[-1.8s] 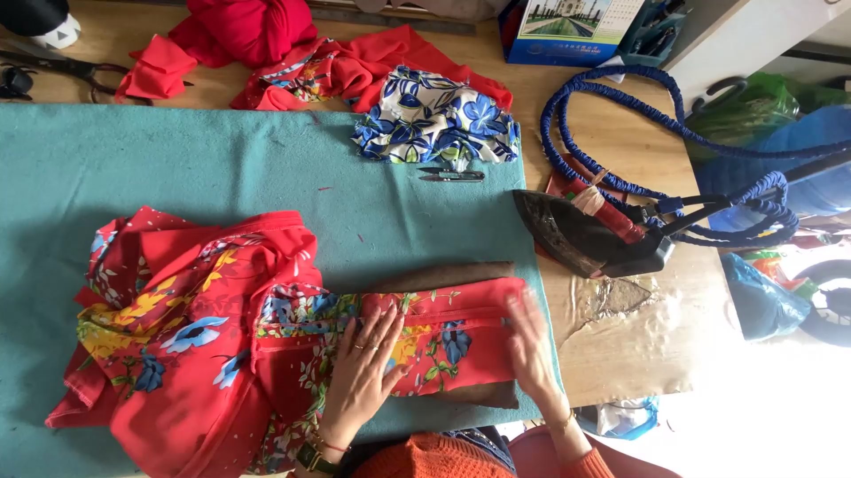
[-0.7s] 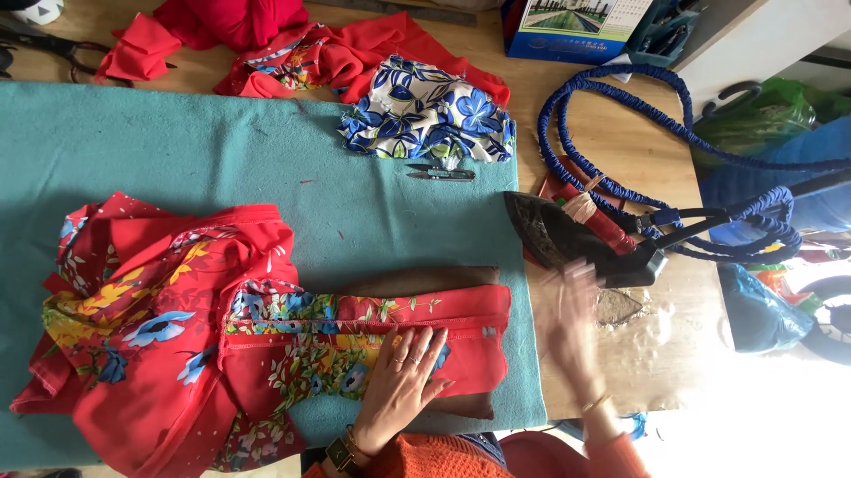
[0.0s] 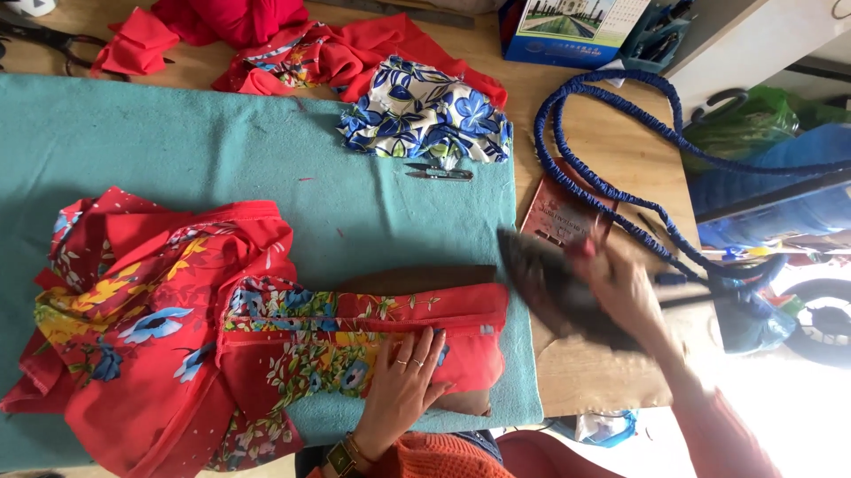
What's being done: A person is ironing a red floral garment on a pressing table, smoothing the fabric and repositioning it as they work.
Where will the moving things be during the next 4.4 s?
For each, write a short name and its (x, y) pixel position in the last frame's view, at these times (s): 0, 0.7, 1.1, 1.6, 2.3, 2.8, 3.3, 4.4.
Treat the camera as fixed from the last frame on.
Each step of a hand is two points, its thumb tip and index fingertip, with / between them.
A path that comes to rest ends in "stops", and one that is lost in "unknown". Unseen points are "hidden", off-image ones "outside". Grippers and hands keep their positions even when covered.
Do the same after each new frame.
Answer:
black steam iron with red handle: (572, 289) (543, 363) (578, 381) (493, 372) (526, 394) (431, 373) (461, 370) (565, 411)
left hand: (453, 385)/(442, 333) (450, 384)/(439, 335) (452, 389)/(444, 339) (379, 382)/(356, 332) (356, 384)/(338, 336) (346, 380)/(324, 333) (333, 375)/(321, 333) (299, 316)/(296, 317)
right hand: (602, 257)/(589, 256) (537, 368)/(549, 335) (571, 373)/(587, 355) (488, 376)/(503, 340) (518, 391)/(541, 361) (423, 379)/(441, 328) (457, 378)/(480, 339) (566, 415)/(582, 380)

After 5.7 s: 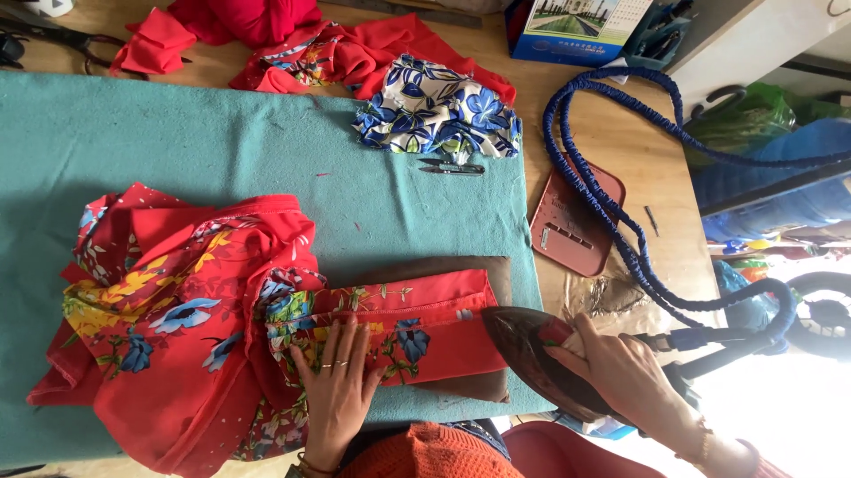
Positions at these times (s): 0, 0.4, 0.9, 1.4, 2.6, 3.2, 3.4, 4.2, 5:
red floral garment: (246, 325) (246, 325) (246, 325) (246, 325) (246, 325) (232, 326) (234, 325) (237, 325) (211, 338)
black steam iron with red handle: (561, 358) (478, 348) (490, 349) (626, 353) (571, 233) stops
left hand: (386, 368)/(366, 325) (372, 367)/(350, 326) (365, 364)/(348, 326) (397, 360)/(378, 320) (422, 380)/(420, 341) (358, 369)/(356, 339) (343, 362)/(339, 330) (327, 309)/(319, 312) (199, 393)/(204, 382)
right hand: (552, 356)/(578, 325) (471, 354)/(492, 308) (485, 357)/(498, 311) (618, 308)/(614, 254) (507, 294)/(505, 288) (526, 313)/(527, 309) (600, 324)/(615, 318) (624, 334)/(635, 335) (497, 298)/(493, 285)

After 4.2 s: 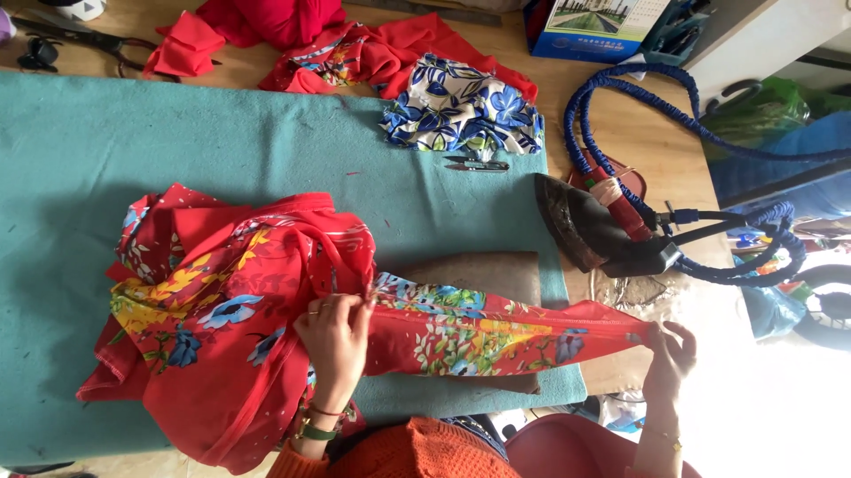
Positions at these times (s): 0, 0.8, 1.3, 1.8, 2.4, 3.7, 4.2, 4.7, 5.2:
red floral garment: (286, 319) (261, 332) (223, 341) (273, 315) (269, 323) (278, 322) (281, 325) (286, 322) (292, 322)
left hand: (370, 303)/(361, 306) (256, 384)/(258, 374) (164, 407)/(145, 397) (311, 341)/(295, 310) (350, 319)/(340, 295) (374, 308)/(367, 302) (413, 337)/(409, 316) (398, 288)/(399, 269) (456, 344)/(457, 300)
right hand: (654, 325)/(666, 326) (534, 290)/(530, 278) (504, 217)/(504, 200) (636, 319)/(636, 300) (555, 287)/(559, 270) (552, 291)/(548, 290) (592, 326)/(596, 307) (563, 276)/(562, 275) (586, 232)/(614, 204)

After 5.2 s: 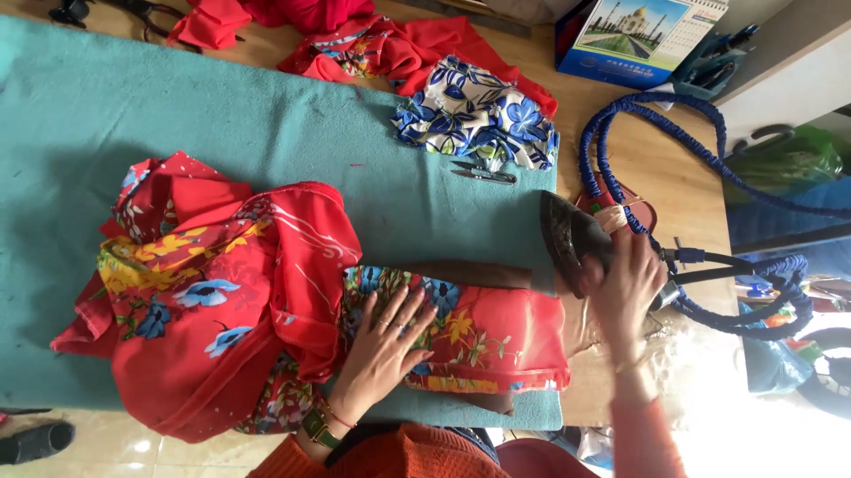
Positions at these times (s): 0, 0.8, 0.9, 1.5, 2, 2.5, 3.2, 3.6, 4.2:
red floral garment: (266, 303) (264, 303) (264, 303) (264, 303) (264, 303) (264, 303) (263, 297) (246, 317) (211, 316)
black steam iron with red handle: (598, 248) (517, 340) (496, 343) (564, 351) (561, 360) (652, 293) (604, 238) (601, 244) (601, 244)
left hand: (430, 350)/(437, 305) (384, 337)/(377, 302) (383, 337)/(377, 301) (379, 338)/(377, 300) (379, 340)/(377, 301) (380, 350)/(368, 304) (333, 335)/(307, 310) (296, 357)/(303, 360) (219, 395)/(184, 369)
right hand: (582, 255)/(615, 231) (515, 340)/(529, 320) (485, 353)/(489, 306) (563, 365)/(576, 329) (560, 369)/(560, 328) (643, 260)/(661, 259) (605, 203)/(627, 178) (458, 272)/(454, 245) (266, 273)/(270, 264)

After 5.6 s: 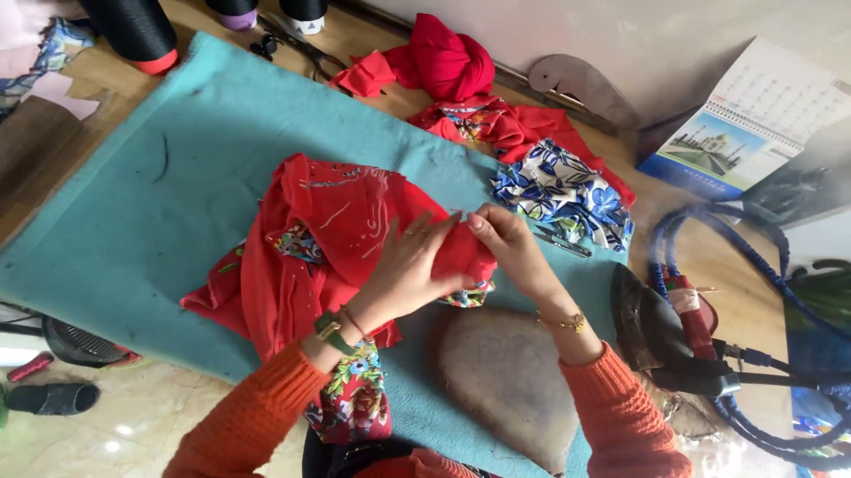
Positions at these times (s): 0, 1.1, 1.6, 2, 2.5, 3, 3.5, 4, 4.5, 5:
red floral garment: (332, 259) (388, 274) (383, 280) (399, 281) (390, 294) (372, 296) (382, 322) (387, 321) (380, 305) (353, 258)
left hand: (468, 274)/(456, 218) (423, 232)/(421, 237) (451, 405)/(447, 391) (509, 328)/(493, 316) (551, 390)/(543, 395) (542, 381)/(537, 381) (561, 469)/(555, 460) (549, 393)/(535, 358) (496, 318)/(485, 319) (253, 136)/(244, 144)
right hand: (472, 219)/(470, 231) (594, 272)/(598, 259) (573, 351)/(567, 341) (573, 370)/(565, 354) (479, 332)/(471, 322) (442, 342)/(439, 330) (464, 384)/(465, 368) (454, 408)/(461, 389) (463, 393)/(475, 375) (659, 380)/(686, 399)

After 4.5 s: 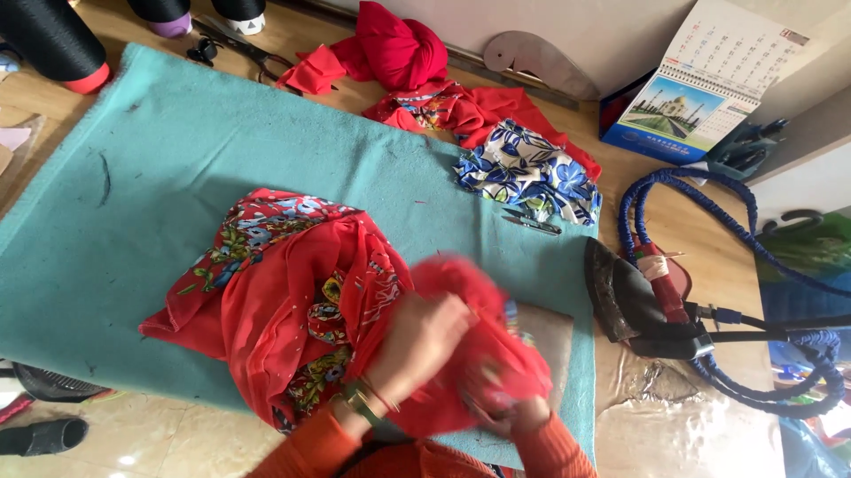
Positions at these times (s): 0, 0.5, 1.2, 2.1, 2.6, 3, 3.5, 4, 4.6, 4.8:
red floral garment: (352, 312) (304, 272) (336, 277) (315, 283) (313, 290) (324, 308) (344, 311) (356, 318) stops
left hand: (468, 314)/(457, 316) (185, 154)/(176, 163) (410, 297)/(419, 289) (384, 260)/(382, 258) (356, 323)/(358, 313) (375, 375)/(367, 366) (436, 304)/(434, 291) (490, 374)/(489, 338) (496, 385)/(499, 355) (512, 392)/(510, 354)
right hand: (452, 388)/(462, 368) (638, 356)/(665, 373) (616, 367)/(588, 370) (625, 364)/(629, 350) (714, 414)/(711, 415) (749, 474)/(757, 463) (669, 394)/(673, 387) (583, 382)/(582, 371) (585, 406)/(570, 384) (611, 426)/(608, 408)

